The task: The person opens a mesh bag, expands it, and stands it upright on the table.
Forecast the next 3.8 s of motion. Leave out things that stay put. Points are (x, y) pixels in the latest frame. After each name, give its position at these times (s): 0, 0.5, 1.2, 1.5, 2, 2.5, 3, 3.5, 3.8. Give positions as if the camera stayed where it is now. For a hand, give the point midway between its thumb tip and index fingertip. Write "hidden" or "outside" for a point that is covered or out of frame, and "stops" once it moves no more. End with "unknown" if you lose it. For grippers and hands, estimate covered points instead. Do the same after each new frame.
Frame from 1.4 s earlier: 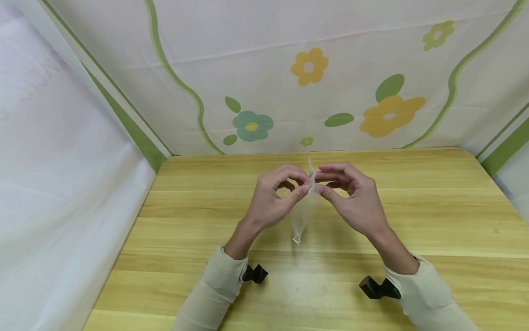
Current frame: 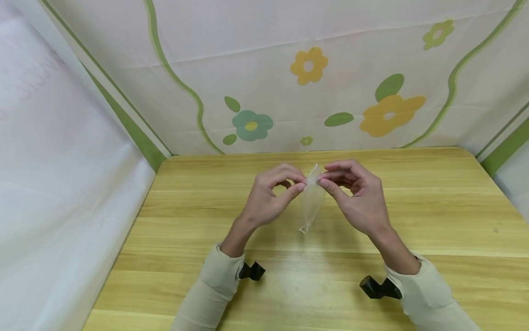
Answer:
translucent white mesh drawstring bag: (311, 199) (306, 195) (300, 202) (304, 201) (311, 183) (309, 185) (307, 180) (305, 180) (302, 185)
left hand: (307, 187) (301, 183) (304, 189) (307, 190) (303, 177) (304, 185) (302, 190) (298, 185) (295, 184)
right hand: (325, 176) (325, 178) (317, 184) (316, 190) (329, 176) (322, 180) (321, 185) (321, 181) (315, 186)

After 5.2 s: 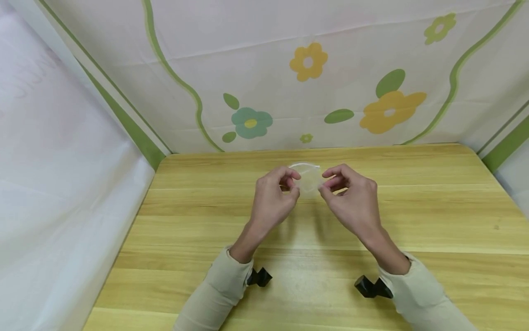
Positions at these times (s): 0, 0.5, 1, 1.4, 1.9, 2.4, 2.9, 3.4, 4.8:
translucent white mesh drawstring bag: (308, 178) (307, 180) (310, 186) (307, 184) (308, 189) (309, 183) (308, 178) (307, 182) (310, 182)

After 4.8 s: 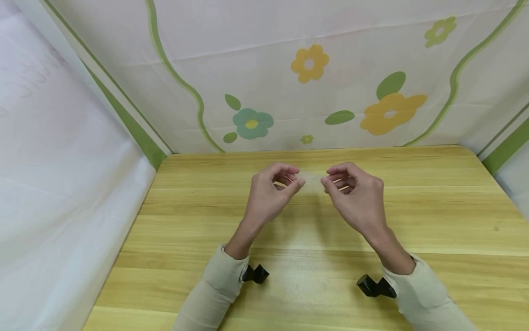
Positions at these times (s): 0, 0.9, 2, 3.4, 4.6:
translucent white mesh drawstring bag: (311, 183) (304, 196) (305, 190) (301, 197) (303, 195)
right hand: (327, 178) (322, 184) (319, 193) (313, 194) (309, 198)

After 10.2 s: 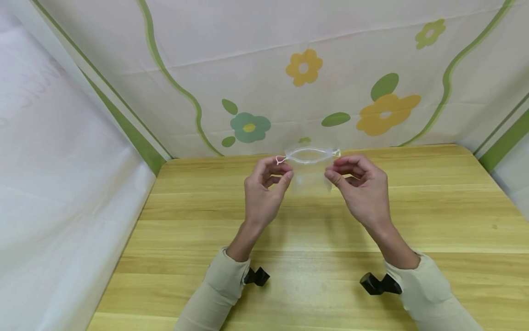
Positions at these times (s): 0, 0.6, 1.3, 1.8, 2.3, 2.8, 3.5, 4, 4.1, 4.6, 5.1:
translucent white mesh drawstring bag: (311, 168) (309, 173) (309, 179) (307, 181) (305, 186) (302, 189) (303, 189) (301, 189) stops
left hand: (289, 167) (294, 170) (292, 171) (293, 175) (292, 178) (295, 183) (293, 183) (296, 187) (296, 190) (298, 203) (295, 189)
right hand: (333, 169) (325, 173) (330, 168) (324, 174) (321, 178) (316, 184) (315, 184) (308, 189) (307, 188) (306, 185) (307, 192)

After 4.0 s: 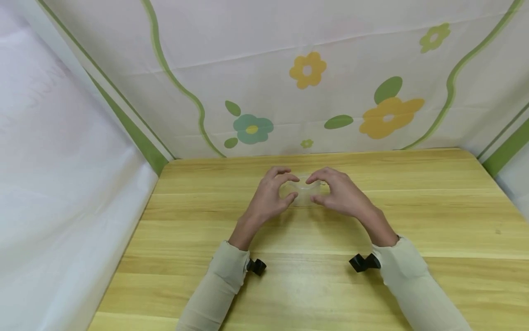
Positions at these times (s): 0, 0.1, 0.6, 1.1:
left hand: (298, 190) (298, 192) (301, 205) (298, 191)

